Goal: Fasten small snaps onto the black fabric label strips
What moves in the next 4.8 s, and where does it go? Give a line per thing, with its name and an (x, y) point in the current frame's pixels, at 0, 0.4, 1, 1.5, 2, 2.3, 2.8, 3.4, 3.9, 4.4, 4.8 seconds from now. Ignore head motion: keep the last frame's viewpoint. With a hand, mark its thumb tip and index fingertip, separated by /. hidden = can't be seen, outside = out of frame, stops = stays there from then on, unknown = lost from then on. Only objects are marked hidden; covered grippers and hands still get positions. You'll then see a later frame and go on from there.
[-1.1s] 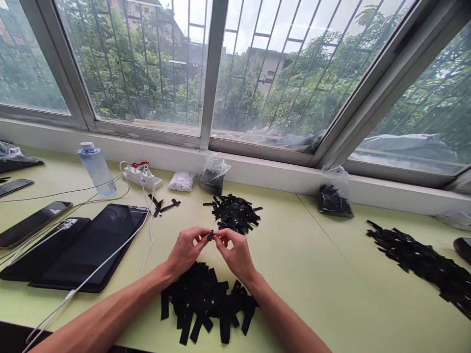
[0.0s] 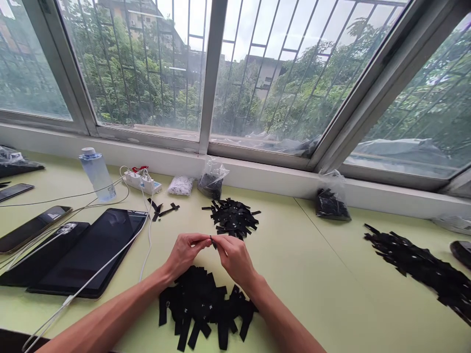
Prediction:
black fabric label strip: (213, 241) (211, 239) (211, 240) (208, 243) (209, 243) (208, 241) (210, 247) (208, 248) (206, 251) (205, 245) (206, 239)
left hand: (212, 241)/(215, 241) (211, 240)/(216, 239) (212, 241)/(217, 239) (211, 242)/(215, 240) (211, 242)/(215, 241) (210, 239)/(212, 242) (203, 243)/(205, 246) (201, 240)/(203, 241) (209, 245)/(212, 245) (205, 244)/(208, 246) (204, 238)/(207, 240)

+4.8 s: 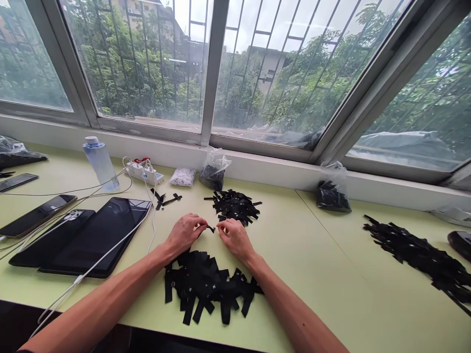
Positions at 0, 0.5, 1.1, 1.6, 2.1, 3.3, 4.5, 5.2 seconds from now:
black fabric label strip: (209, 227) (211, 229) (214, 222) (208, 216) (207, 219) (211, 220) (214, 227) (203, 231)
left hand: (207, 226)/(210, 228) (210, 229)/(212, 231) (206, 219)/(207, 218) (210, 220)/(210, 228) (209, 221)/(208, 223) (214, 226)/(215, 222) (206, 228)/(208, 230) (208, 227)/(212, 229)
right hand: (220, 228)/(216, 229) (214, 231)/(212, 233) (221, 222)/(219, 223) (212, 231)/(209, 229) (215, 229)/(212, 230) (215, 225)/(214, 226) (220, 228)/(212, 232) (218, 235)/(207, 241)

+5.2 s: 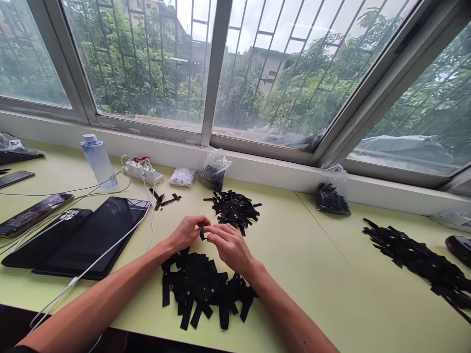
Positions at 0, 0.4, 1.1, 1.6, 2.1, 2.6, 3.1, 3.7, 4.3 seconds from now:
left hand: (208, 229)/(211, 231) (212, 230)/(213, 231) (211, 231)/(216, 229) (210, 230)/(217, 231) (208, 230)/(218, 230) (208, 231)/(217, 232) (215, 235)/(217, 229) (204, 232)/(214, 233) (198, 232)/(215, 234)
right hand: (217, 237)/(206, 243) (218, 230)/(213, 233) (223, 230)/(216, 231) (223, 231)/(216, 232) (221, 230)/(213, 231) (220, 231)/(215, 238) (219, 231)/(217, 235) (220, 234)/(216, 235) (219, 234)/(213, 232)

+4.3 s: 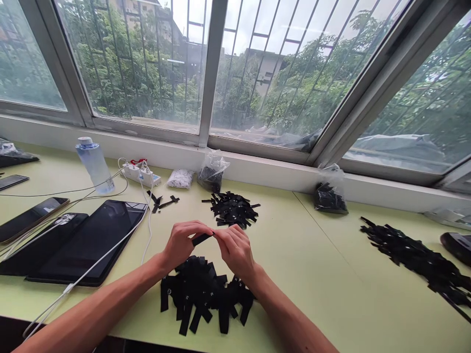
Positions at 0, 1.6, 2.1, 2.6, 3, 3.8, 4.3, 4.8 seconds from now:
black fabric label strip: (202, 238) (210, 229) (208, 231) (231, 219) (245, 212) hidden hidden hidden
black fabric label strip: hidden (186, 251) (186, 251) (186, 251) (186, 251) (188, 243) (217, 221) (216, 221)
right hand: (218, 236)/(211, 234) (221, 230)/(218, 232) (219, 230)/(217, 233) (227, 216)/(226, 217) (238, 207)/(236, 210) (210, 234)/(207, 234) (223, 221)/(217, 223) (218, 228)/(218, 223)

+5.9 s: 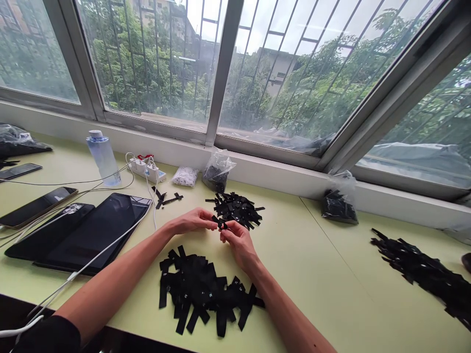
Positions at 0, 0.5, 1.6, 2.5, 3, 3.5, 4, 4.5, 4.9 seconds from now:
left hand: (219, 227)/(215, 230) (219, 228)/(217, 230) (226, 224)/(227, 225) (226, 226)/(228, 230) (225, 226)/(227, 228) (225, 227)/(225, 231) (222, 226)/(223, 232) (222, 226)/(223, 230) (211, 226)/(212, 231)

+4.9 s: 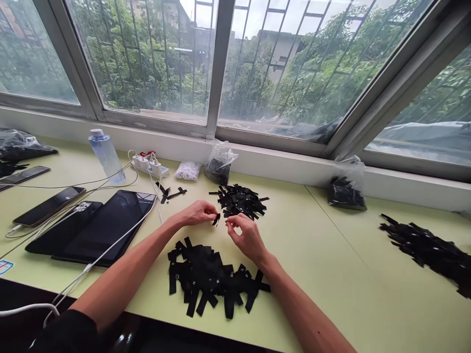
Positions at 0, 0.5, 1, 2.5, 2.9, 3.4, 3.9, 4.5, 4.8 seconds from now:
black fabric label strip: (216, 220) (214, 223) (218, 228) (218, 228) (218, 227) (228, 225) (233, 219) (217, 209) (204, 214)
left hand: (215, 217)/(216, 223) (213, 220)/(213, 226) (214, 223)/(213, 228) (210, 221)/(215, 223) (211, 220)/(217, 221) (216, 197)/(215, 201) (234, 214)/(233, 217) (219, 207)/(219, 213) (206, 209)/(205, 216)
right hand: (230, 224)/(226, 226) (225, 230)/(225, 234) (230, 224)/(223, 222) (230, 225)/(226, 227) (225, 225)/(218, 223) (229, 217)/(227, 219) (235, 215)/(232, 214) (230, 216)/(226, 209) (215, 226)/(213, 223)

